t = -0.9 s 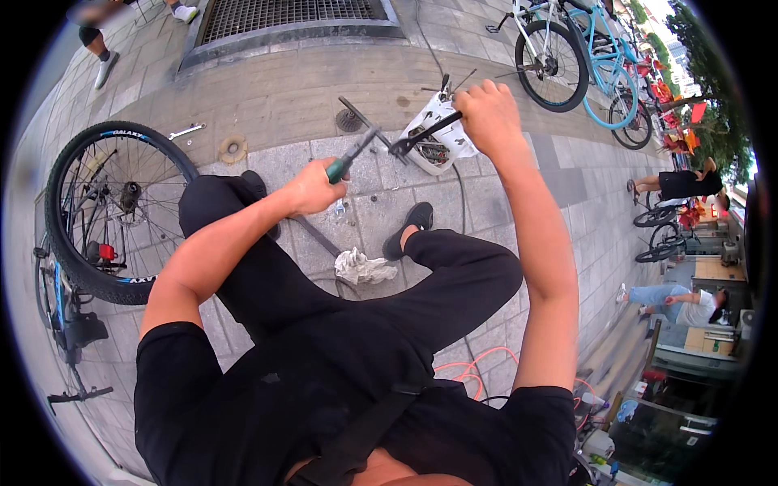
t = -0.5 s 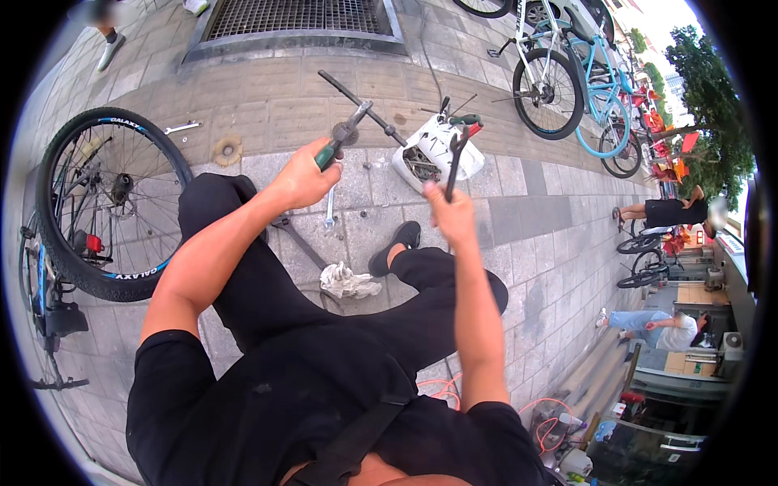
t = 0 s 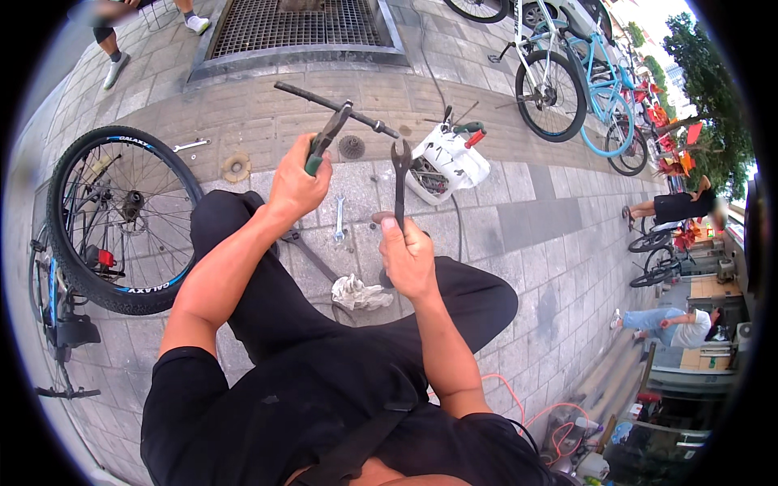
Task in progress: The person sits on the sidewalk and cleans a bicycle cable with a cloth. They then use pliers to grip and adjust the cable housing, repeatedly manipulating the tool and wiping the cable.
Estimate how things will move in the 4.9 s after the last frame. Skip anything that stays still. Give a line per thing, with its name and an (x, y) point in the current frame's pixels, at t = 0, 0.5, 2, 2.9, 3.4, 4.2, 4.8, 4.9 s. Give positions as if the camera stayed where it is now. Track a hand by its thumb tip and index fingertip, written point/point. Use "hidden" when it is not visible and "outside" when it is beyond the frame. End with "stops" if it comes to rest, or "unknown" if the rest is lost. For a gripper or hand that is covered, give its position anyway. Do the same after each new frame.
green-handled pliers: (323, 142) (323, 139) (336, 133) (348, 195) (330, 147) (357, 152) (341, 158) (340, 156)
black open-end wrench: (400, 192) (375, 171) (373, 158) (429, 182) (352, 187) (403, 178) (371, 174) (370, 179)
dark metal bicycle axle rod: (338, 108) (335, 109) (348, 98) (380, 179) (347, 119) (375, 121) (359, 120) (357, 123)
left hand: (326, 156)/(320, 142) (323, 154)/(316, 141) (327, 156)/(319, 141) (334, 217)/(335, 209) (327, 174)/(325, 168) (363, 187)/(358, 182) (354, 184)/(347, 189) (354, 189)/(348, 192)
right hand: (389, 219)/(377, 223) (360, 206)/(346, 215) (361, 187)/(360, 182) (455, 170)/(456, 167) (338, 211)/(340, 203) (395, 203)/(393, 201) (357, 203)/(355, 208) (369, 201)/(375, 204)

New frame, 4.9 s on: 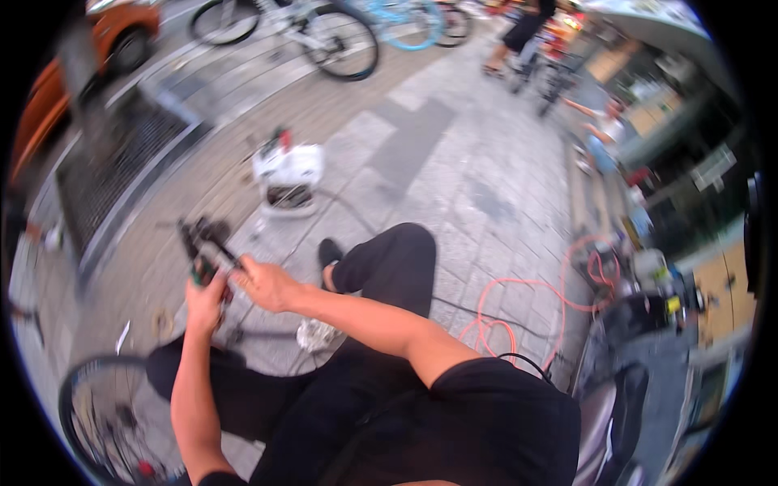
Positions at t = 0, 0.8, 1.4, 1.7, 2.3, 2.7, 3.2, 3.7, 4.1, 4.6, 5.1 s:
green-handled pliers: (194, 258) (207, 260) (231, 275) (221, 259) (205, 256) (205, 259) (211, 262) (214, 263) (217, 269) (212, 272) (229, 278)
black open-end wrench: (227, 254) (253, 243) (275, 225) (290, 195) (268, 219) (256, 242) (253, 237) (260, 235) (268, 233) (257, 241) (271, 219)
dark metal bicycle axle rod: (185, 224) (216, 229) (237, 241) (223, 221) (200, 219) (199, 220) (205, 224) (210, 223) (219, 232) (211, 235) (233, 246)
left hand: (224, 272)/(222, 277) (208, 282)/(201, 275) (240, 298)/(237, 291) (226, 279)/(222, 273) (229, 276)/(224, 271) (234, 281)/(230, 275) (239, 286)/(235, 279) (241, 291)/(238, 282) (244, 301)/(241, 291) (241, 303)/(237, 292) (245, 303)/(239, 301)
right hand: (239, 272)/(249, 268) (266, 262)/(265, 253) (288, 212)/(284, 207) (318, 175)/(324, 171) (286, 237)/(292, 259) (276, 256)/(285, 265) (268, 251)/(278, 262) (274, 247)/(282, 255) (282, 236)/(291, 236) (270, 248)/(278, 250) (288, 206)/(292, 185)

